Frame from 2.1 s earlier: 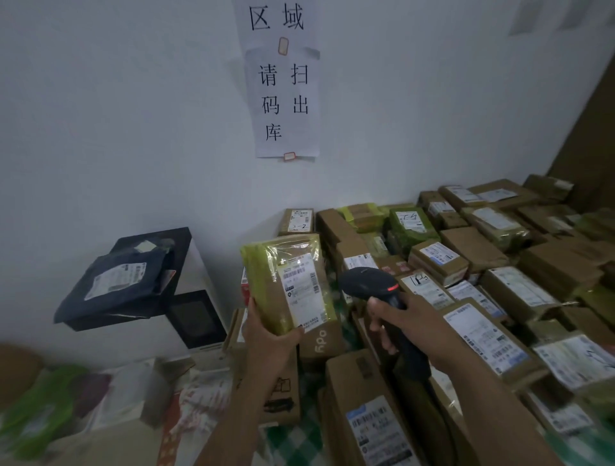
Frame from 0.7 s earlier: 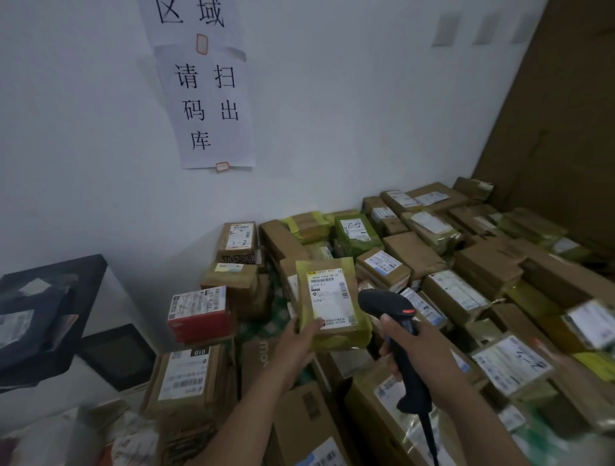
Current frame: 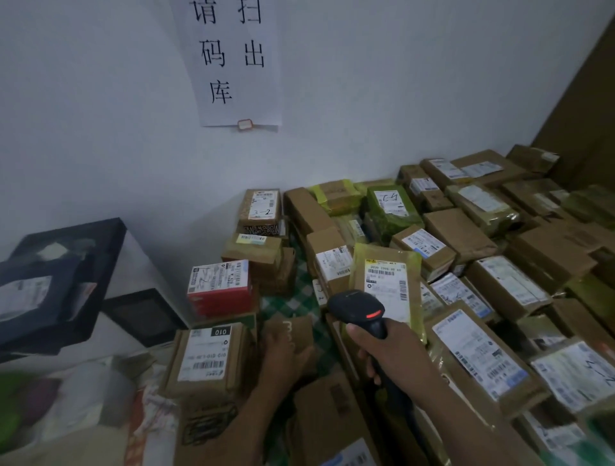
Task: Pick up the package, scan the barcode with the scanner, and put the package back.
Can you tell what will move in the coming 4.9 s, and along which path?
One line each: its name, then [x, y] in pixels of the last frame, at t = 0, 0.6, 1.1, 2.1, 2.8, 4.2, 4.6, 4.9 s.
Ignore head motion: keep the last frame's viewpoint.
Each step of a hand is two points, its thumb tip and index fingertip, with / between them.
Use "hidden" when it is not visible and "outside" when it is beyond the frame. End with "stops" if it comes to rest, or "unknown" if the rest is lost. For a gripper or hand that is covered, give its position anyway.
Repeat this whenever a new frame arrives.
black barcode scanner: [368, 327] [371, 327] [387, 329] [377, 387] [369, 402] [423, 352] [415, 349] [417, 346]
brown "moody" box: [288, 341] [293, 332] [318, 333] [245, 315] [227, 317] [317, 344] [312, 342] [304, 341]
left hand: [311, 348]/[281, 321] [321, 346]/[277, 303] [311, 354]/[273, 284] [243, 346]/[224, 318] [227, 348]/[209, 329] [319, 358]/[305, 321] [324, 366]/[297, 316] [324, 356]/[289, 324]
right hand: [349, 326]/[364, 354] [353, 326]/[365, 350] [381, 319]/[356, 320] [359, 383]/[363, 404] [346, 401]/[348, 405] [409, 351]/[407, 374] [403, 347]/[402, 372] [406, 346]/[405, 367]

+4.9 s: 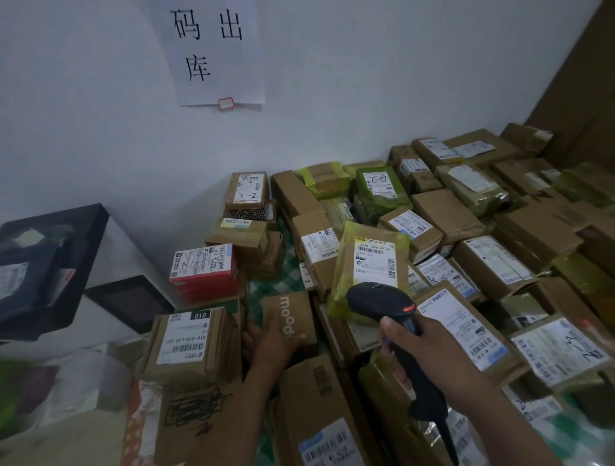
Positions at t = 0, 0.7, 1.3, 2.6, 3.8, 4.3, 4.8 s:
black barcode scanner: [394, 323] [443, 305] [389, 322] [201, 374] [163, 342] [159, 350] [279, 342]
yellow-taped parcel: [371, 267] [374, 274] [285, 312] [144, 364] stops
small brown box with 010 label: [190, 344] [190, 344] [190, 344] [190, 340] [113, 279] [117, 286] [237, 282]
left hand: [309, 336]/[274, 306] [358, 284]/[342, 279] [267, 322]/[253, 314] [161, 355]/[174, 345] [103, 311]/[83, 279] [109, 317]/[95, 287] [207, 288]/[217, 281]
right hand: [381, 323]/[382, 345] [429, 289]/[419, 315] [370, 312]/[365, 332] [175, 364]/[184, 378] [133, 344]/[163, 357] [132, 353]/[160, 377] [256, 332]/[262, 367]

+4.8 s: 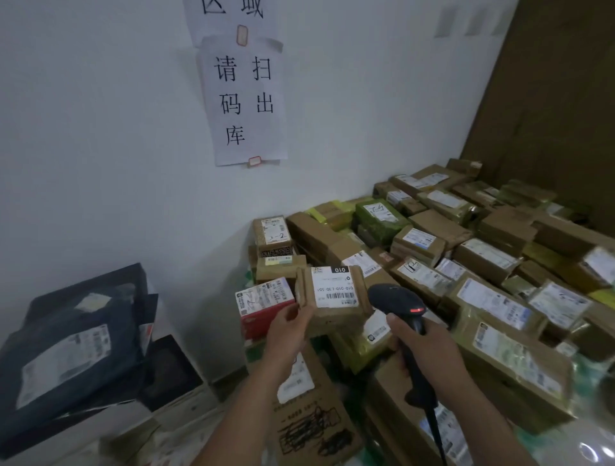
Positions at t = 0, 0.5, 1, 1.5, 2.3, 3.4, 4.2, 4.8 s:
black barcode scanner: [407, 322] [400, 328] [339, 385] [333, 380] [307, 356] [419, 280] [359, 333] [335, 404]
small brown box with 010 label: [332, 296] [364, 292] stops
scribbled box marked 5-1: [307, 408] [307, 408] [300, 400] [272, 397] [210, 357] [347, 269] [380, 272] [380, 272]
left hand: [313, 304]/[309, 301] [329, 301]/[323, 296] [297, 404]/[287, 391] [259, 441]/[246, 416] [208, 395]/[185, 380] [318, 264]/[308, 257] [306, 290]/[299, 279] [297, 430]/[288, 429]
right hand: [387, 319]/[397, 347] [385, 328]/[393, 350] [321, 390]/[323, 404] [318, 388]/[320, 403] [293, 363]/[309, 381] [403, 279]/[406, 297] [345, 343]/[350, 341] [317, 409]/[327, 420]

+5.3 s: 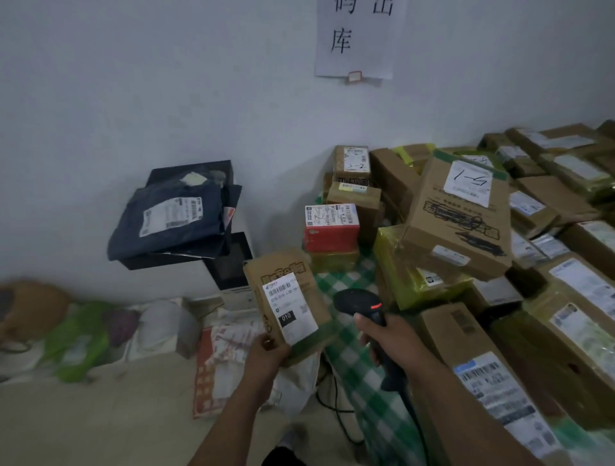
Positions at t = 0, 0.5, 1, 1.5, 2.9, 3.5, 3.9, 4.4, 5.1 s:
black barcode scanner: [370, 317] [377, 301] [386, 296] [411, 304] [502, 253] [458, 261] [438, 246] [395, 278] [473, 293]
scribbled box marked 5-1: [459, 214] [459, 214] [459, 214] [459, 214] [389, 210] [340, 254] [334, 261] [333, 270] [408, 268]
flat brown box with green stripe: [288, 306] [273, 290] [293, 289] [357, 318] [369, 338] stops
left hand: [290, 352]/[285, 340] [272, 336]/[259, 321] [287, 334]/[278, 317] [336, 341]/[338, 347] [354, 245]/[352, 245] [317, 294]/[317, 291] [305, 295]/[304, 289] [301, 307]/[300, 295] [367, 314]/[365, 298]
right hand: [353, 318]/[361, 334] [357, 300]/[367, 319] [369, 295]/[379, 319] [394, 299]/[407, 331] [483, 242]/[477, 268] [440, 257]/[440, 282] [422, 242]/[425, 260] [380, 275]/[385, 290] [442, 296]/[444, 298]

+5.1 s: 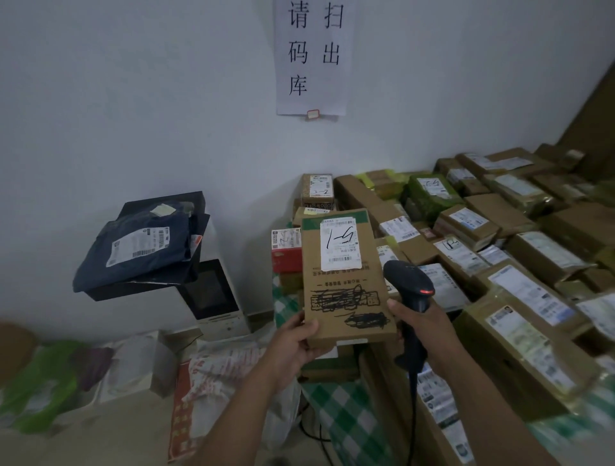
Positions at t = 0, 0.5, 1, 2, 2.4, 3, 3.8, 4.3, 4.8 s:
black barcode scanner: [413, 301] [443, 301] [447, 305] [377, 314] [401, 308] [387, 323] [369, 325] [393, 305] [364, 315]
small brown box with 010 label: [333, 281] [333, 281] [335, 278] [276, 318] [318, 293] [324, 281] [308, 281] [331, 292] [312, 295]
scribbled box marked 5-1: [346, 279] [379, 277] [384, 281] [326, 317] [331, 346] stops
left hand: [321, 326]/[322, 312] [329, 296]/[321, 287] [332, 327]/[327, 267] [288, 355]/[262, 290] [328, 335]/[307, 264] [343, 321]/[323, 269] [326, 302]/[300, 271] [317, 299]/[317, 299] [311, 310]/[307, 309]
right hand: [386, 305]/[390, 307] [416, 308]/[420, 305] [420, 309]/[425, 304] [356, 331]/[372, 333] [384, 320]/[393, 336] [372, 327]/[377, 344] [355, 331]/[361, 347] [377, 308]/[379, 318] [347, 318]/[347, 325]

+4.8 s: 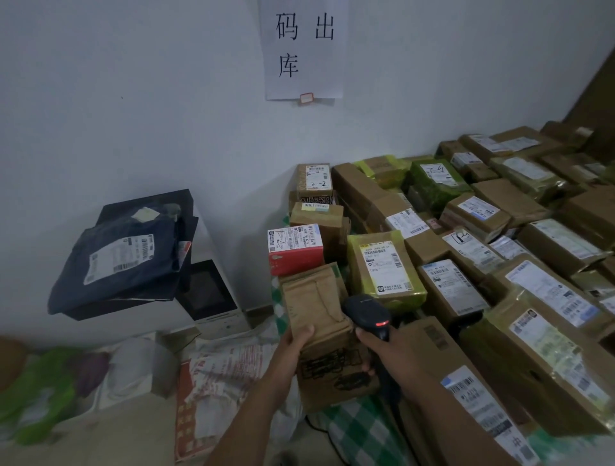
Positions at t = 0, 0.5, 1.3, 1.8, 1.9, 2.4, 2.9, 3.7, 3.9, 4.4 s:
black barcode scanner: [374, 326] [391, 328] [321, 247] [332, 235] [334, 222] [368, 203] [365, 200] [351, 200] [374, 198] [404, 214]
small brown box with 010 label: [315, 306] [326, 304] [330, 312] stops
red box with white label: [295, 248] [295, 248] [292, 245] [292, 224] [295, 218] [317, 197] [290, 203] [286, 207] [314, 208] [380, 223]
left hand: [315, 323]/[310, 320] [327, 317]/[319, 309] [288, 264]/[272, 232] [288, 245]/[268, 219] [292, 240]/[269, 215] [318, 213]/[307, 196] [300, 225]/[278, 208] [294, 226]/[271, 206] [314, 224]/[304, 209] [365, 212]/[362, 220]
right hand: [355, 330]/[355, 338] [373, 332]/[380, 349] [304, 251]/[309, 264] [313, 233]/[317, 239] [313, 219]/[319, 224] [353, 201]/[352, 204] [347, 202]/[351, 216] [337, 199]/[340, 222] [357, 197]/[360, 219] [386, 205]/[387, 227]

